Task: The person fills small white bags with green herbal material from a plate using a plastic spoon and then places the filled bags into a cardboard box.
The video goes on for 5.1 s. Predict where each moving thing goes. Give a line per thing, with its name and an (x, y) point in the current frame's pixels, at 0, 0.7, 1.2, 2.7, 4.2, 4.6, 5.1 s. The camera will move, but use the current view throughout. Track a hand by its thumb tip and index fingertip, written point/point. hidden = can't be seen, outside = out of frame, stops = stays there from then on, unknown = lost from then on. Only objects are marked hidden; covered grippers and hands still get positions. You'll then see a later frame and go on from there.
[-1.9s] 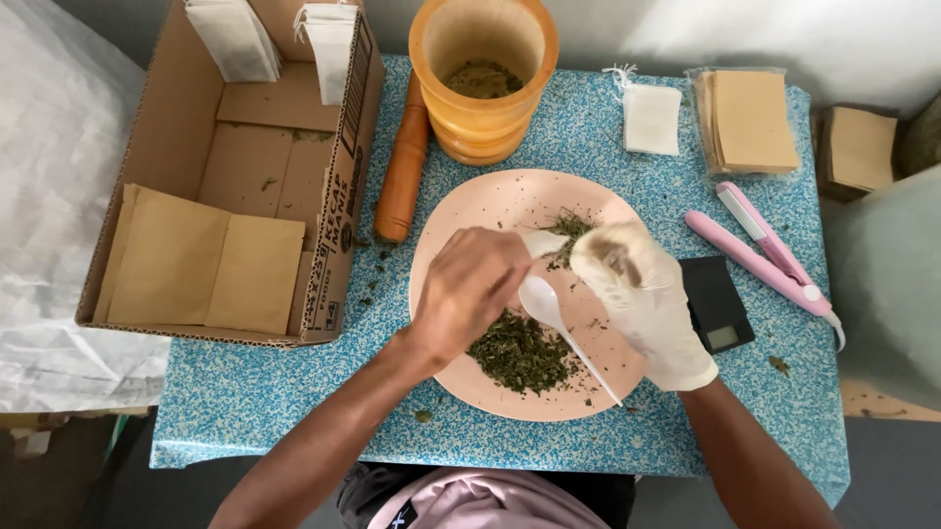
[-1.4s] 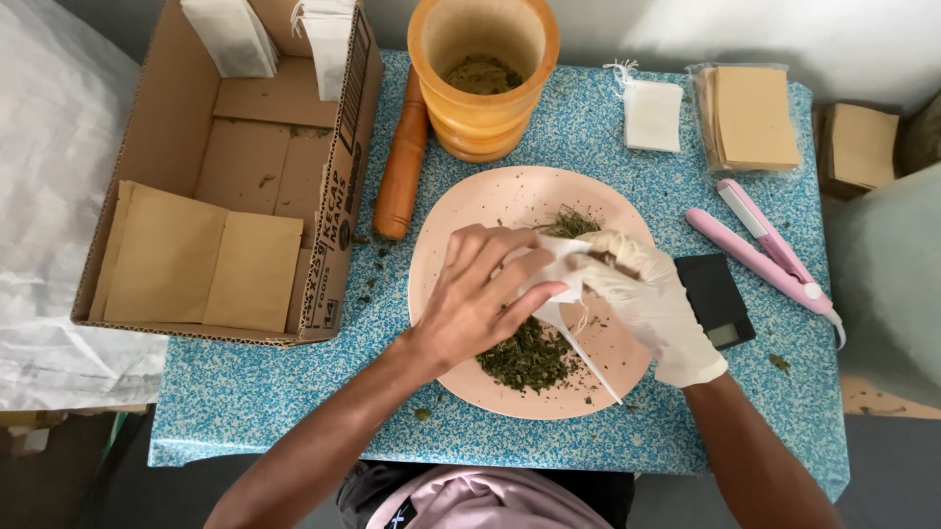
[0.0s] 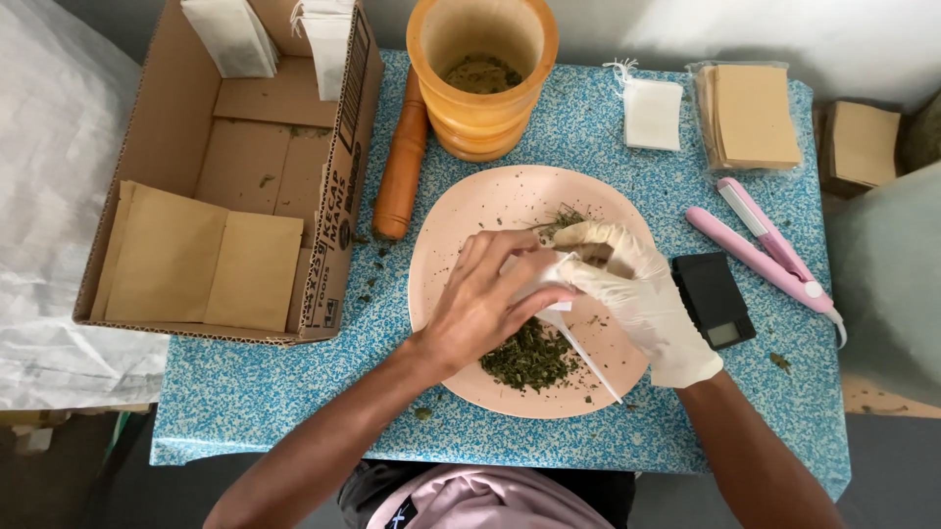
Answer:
small white drawstring bag: (547, 275) (550, 277) (545, 284) (544, 288) (522, 263) (528, 264) (530, 266)
left hand: (562, 295)/(555, 261) (520, 285)/(575, 270) (524, 274)/(556, 264) (541, 272)/(557, 262) (539, 267)/(552, 231) (543, 275)/(550, 241) (544, 276)/(552, 240)
right hand: (559, 262)/(568, 229) (565, 263)/(579, 238) (569, 262)/(565, 247) (549, 317)/(557, 282) (590, 289)/(583, 251) (730, 306)/(713, 260) (747, 323)/(732, 273)

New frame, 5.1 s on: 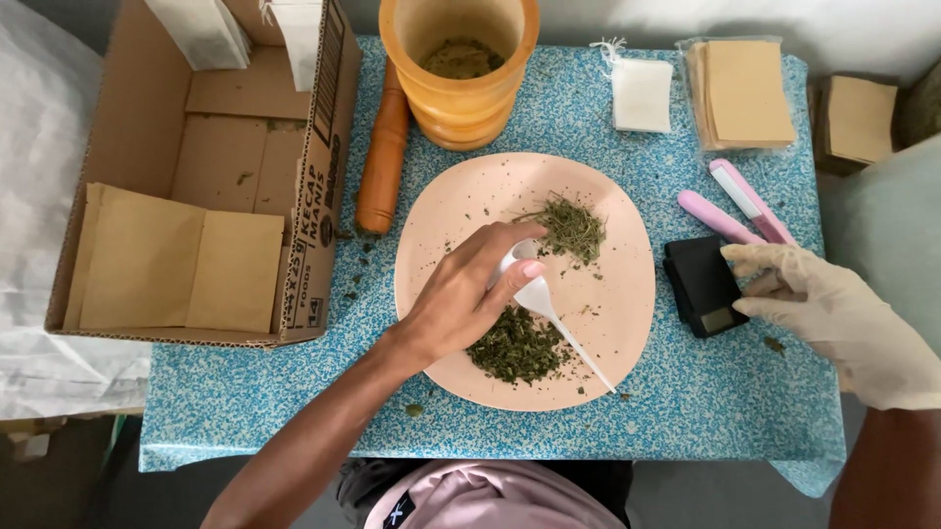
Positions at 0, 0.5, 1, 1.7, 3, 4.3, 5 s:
small white drawstring bag: (518, 256) (513, 232) (491, 243) (491, 237) (483, 242) (487, 250) (494, 248)
white plastic spoon: (554, 319) (554, 319) (554, 319) (545, 300) (537, 244) (584, 222) (537, 230)
left hand: (531, 266)/(540, 228) (528, 245)/(535, 204) (512, 259)/(511, 212) (516, 258)/(512, 200) (506, 256)/(505, 205) (526, 294)/(499, 210) (527, 293)/(504, 212)
right hand: (742, 306)/(727, 256) (728, 291)/(720, 245) (669, 267)/(686, 225) (563, 326)/(562, 323) (544, 241)/(531, 234) (619, 201)/(609, 199) (523, 239)/(525, 227)

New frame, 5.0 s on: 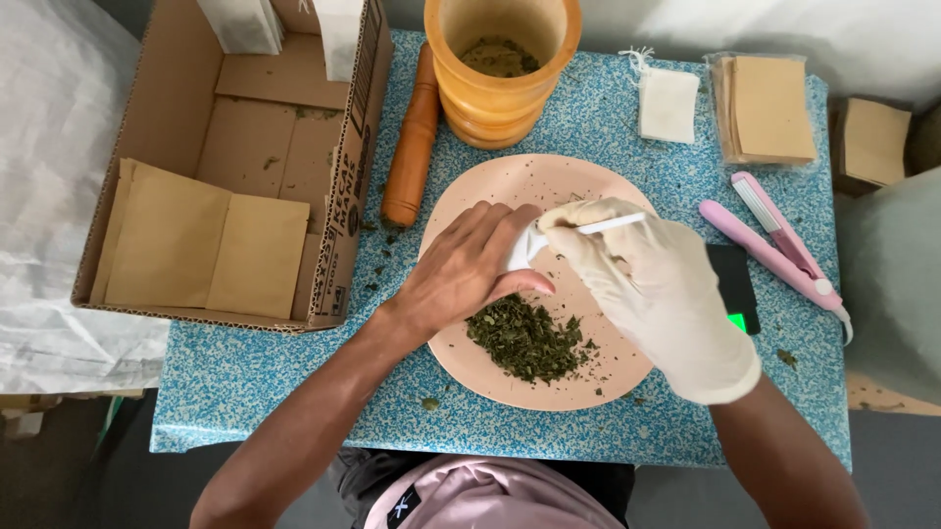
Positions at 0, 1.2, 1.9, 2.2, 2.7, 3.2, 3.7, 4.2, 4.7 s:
white plastic spoon: (576, 231) (591, 286) (608, 279) (637, 251) (600, 240) (570, 241) (602, 241) (652, 241) (616, 308)
left hand: (552, 294)/(535, 212) (542, 282)/(530, 209) (545, 278)/(534, 216) (550, 296)/(524, 227) (559, 310)/(539, 230) (560, 300)/(539, 224) (559, 296)/(537, 221) (558, 313)/(532, 217) (559, 306)/(533, 239)
right hand: (558, 239)/(560, 228) (608, 280)/(587, 289) (631, 259)/(613, 261) (673, 236)/(658, 232) (617, 233)/(600, 227) (571, 225)/(578, 226) (605, 216)/(610, 214) (678, 234)/(655, 229) (635, 296)/(615, 299)

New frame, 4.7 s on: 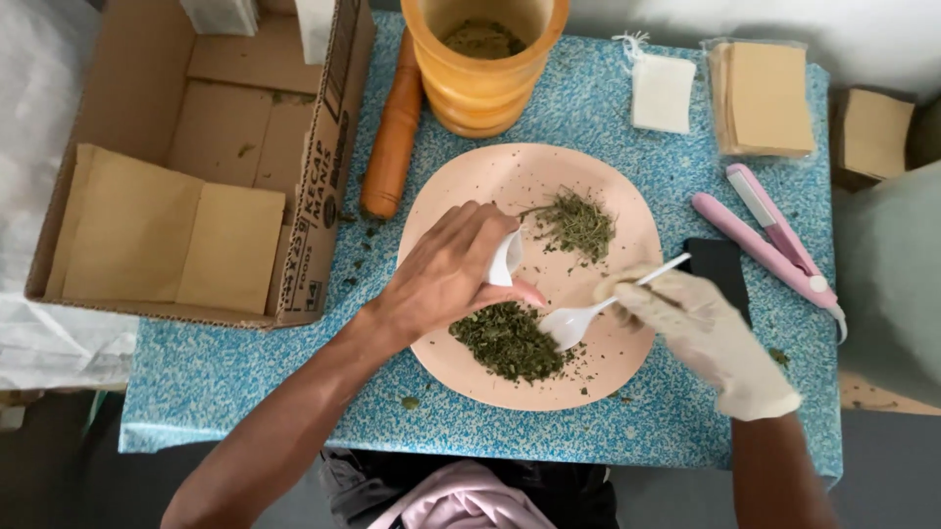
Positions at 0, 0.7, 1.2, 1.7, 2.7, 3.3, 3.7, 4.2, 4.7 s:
white plastic spoon: (600, 307) (616, 290) (602, 230) (540, 244) (563, 242) (566, 273) (572, 273) (611, 255) (602, 229)
left hand: (542, 304)/(515, 234) (542, 284)/(518, 233) (495, 273)/(509, 227) (507, 274)/(511, 239) (533, 267)/(522, 203) (536, 273)/(525, 206) (541, 308)/(525, 208) (537, 313)/(515, 225) (543, 316)/(525, 224)
right hand: (622, 294)/(602, 296) (646, 267)/(630, 268) (637, 208)/(617, 213) (546, 254)/(546, 267) (579, 242)/(564, 238) (583, 255)/(564, 247) (586, 251)/(572, 248) (646, 228)/(625, 227) (633, 215)/(612, 212)

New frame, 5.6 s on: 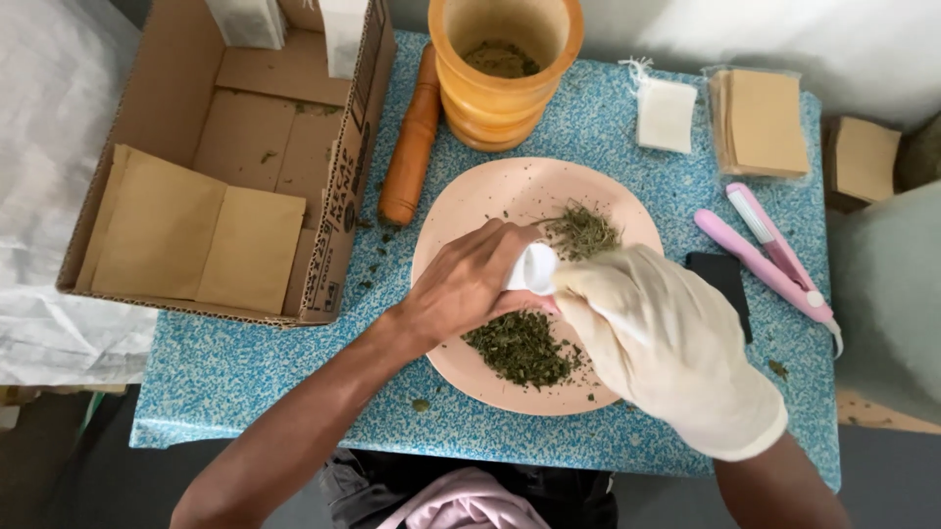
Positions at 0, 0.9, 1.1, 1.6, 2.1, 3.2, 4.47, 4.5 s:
small white drawstring bag: (529, 269) (512, 254) (512, 251) (521, 260) (521, 262) (519, 266) (507, 248) (508, 246)
white plastic spoon: (550, 272) (622, 308) (644, 303) (601, 311) (641, 296) (584, 260) (584, 306) (585, 305)
left hand: (556, 309)/(539, 232) (546, 299)/(522, 227) (546, 298)/(522, 226) (558, 298)/(542, 231) (555, 310)/(536, 238) (554, 310)/(532, 230) (547, 283)/(524, 222) (547, 283)/(524, 222)
right hand: (573, 289)/(574, 281) (644, 304)/(619, 304) (664, 294)/(643, 298) (615, 302)/(604, 303) (678, 285)/(655, 278) (599, 247)/(585, 243) (600, 298)/(585, 291) (602, 295)/(588, 292)

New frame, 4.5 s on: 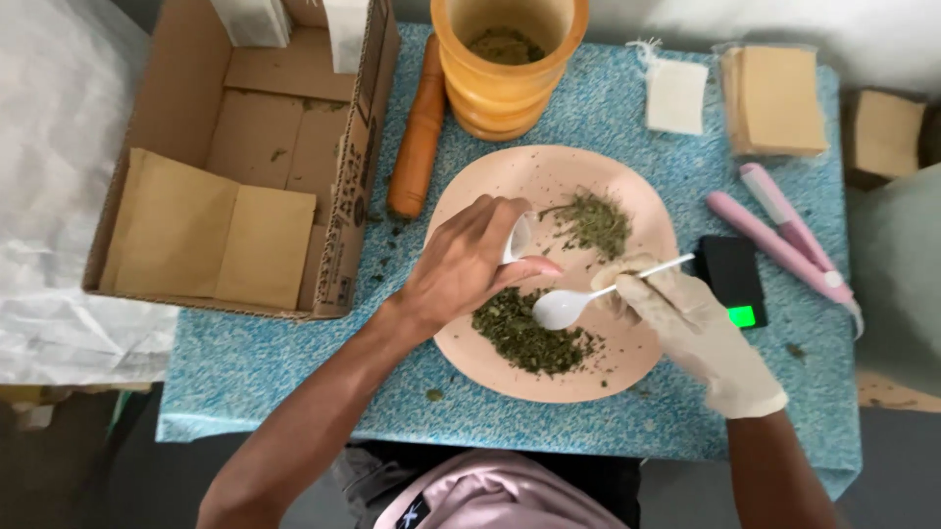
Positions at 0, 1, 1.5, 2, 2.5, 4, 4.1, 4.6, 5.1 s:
small white drawstring bag: (518, 238) (523, 252) (527, 257) (523, 257) (526, 261) (508, 234) (507, 235) (510, 238) (527, 257)
white plastic spoon: (597, 294) (621, 290) (606, 292) (644, 274) (620, 236) (618, 298) (612, 305) (582, 299) (561, 274)
left hand: (558, 273)/(534, 213) (564, 283)/(539, 221) (569, 289)/(545, 229) (566, 302)/(534, 233) (568, 301)/(537, 231) (544, 240)/(515, 217) (543, 241)/(512, 216) (547, 247)/(512, 215) (549, 280)/(545, 207)
right hand: (614, 284)/(600, 281) (637, 272)/(621, 275) (631, 277)/(616, 278) (681, 255)/(653, 259) (660, 221)/(627, 223) (604, 342)/(615, 293) (614, 362)/(611, 310) (614, 413)/(573, 316) (539, 284)/(550, 240)

